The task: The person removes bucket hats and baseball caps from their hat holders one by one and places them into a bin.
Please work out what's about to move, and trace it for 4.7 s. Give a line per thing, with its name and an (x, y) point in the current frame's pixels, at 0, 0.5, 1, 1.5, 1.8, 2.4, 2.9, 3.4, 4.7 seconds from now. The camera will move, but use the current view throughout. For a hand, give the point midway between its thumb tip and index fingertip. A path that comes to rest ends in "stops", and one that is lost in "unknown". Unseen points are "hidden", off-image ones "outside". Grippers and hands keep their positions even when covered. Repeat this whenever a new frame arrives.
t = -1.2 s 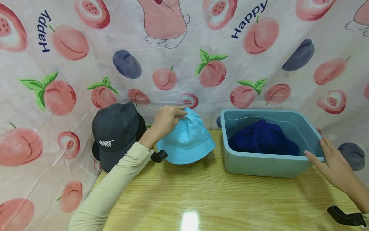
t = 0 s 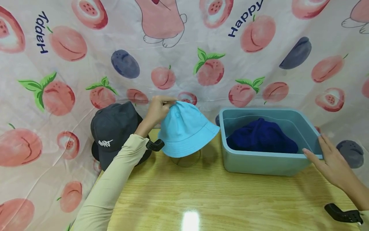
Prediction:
light blue bucket hat: (187, 130) (181, 122) (182, 120) (184, 117) (184, 116) (182, 115) (183, 114) (182, 107) (208, 101)
left hand: (177, 101) (170, 96) (174, 91) (180, 87) (180, 87) (176, 89) (175, 86) (174, 80) (203, 62)

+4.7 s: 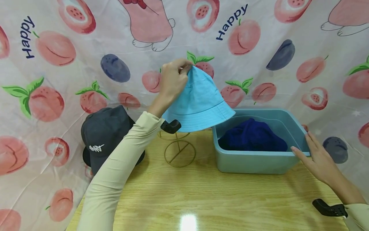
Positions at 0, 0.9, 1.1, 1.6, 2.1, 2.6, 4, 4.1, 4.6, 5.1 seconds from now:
light blue bucket hat: (198, 103) (230, 105) (235, 106) (244, 107) (252, 111) (255, 113) (258, 129) (258, 130) (260, 136) (249, 136)
left hand: (192, 65) (221, 63) (226, 64) (232, 66) (242, 73) (246, 79) (255, 104) (256, 107) (262, 124) (258, 125)

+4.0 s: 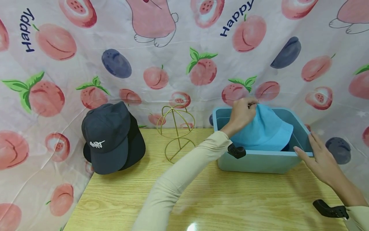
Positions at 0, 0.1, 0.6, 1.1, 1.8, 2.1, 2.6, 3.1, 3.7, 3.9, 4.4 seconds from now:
light blue bucket hat: (262, 130) (262, 131) (264, 137) (252, 137) stops
left hand: (258, 103) (259, 106) (265, 124) (261, 125) (250, 125) (245, 126) (229, 126) (205, 123) (185, 125) (179, 126) (162, 129)

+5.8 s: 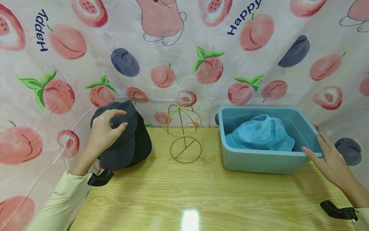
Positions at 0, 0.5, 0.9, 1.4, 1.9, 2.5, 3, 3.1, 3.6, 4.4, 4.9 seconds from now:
dark gray baseball cap with white logo: (117, 137) (117, 137) (117, 137) (115, 134) (116, 132) (114, 128) (113, 119) (114, 119) (124, 117) (155, 119) (177, 114)
left hand: (128, 118) (113, 117) (114, 114) (111, 114) (108, 113) (102, 103) (99, 94) (100, 93) (111, 88) (136, 85) (157, 78)

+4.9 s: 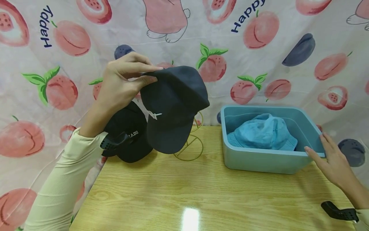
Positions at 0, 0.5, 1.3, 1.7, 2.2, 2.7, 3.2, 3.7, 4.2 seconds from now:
dark gray baseball cap with white logo: (173, 107) (195, 106) (224, 104) (239, 106) (254, 107) (266, 109) (267, 116) (271, 126) (270, 126)
left hand: (158, 74) (184, 72) (218, 71) (237, 74) (255, 74) (265, 78) (271, 88) (280, 105) (274, 113)

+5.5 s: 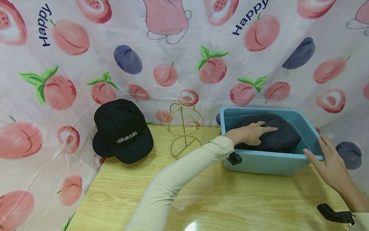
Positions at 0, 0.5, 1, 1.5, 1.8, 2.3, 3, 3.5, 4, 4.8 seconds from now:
dark gray baseball cap with white logo: (272, 134) (272, 134) (264, 133) stops
left hand: (269, 134) (268, 131) (263, 128) (256, 128) (248, 127) (239, 127) (221, 126) (205, 126) (187, 125) (153, 120)

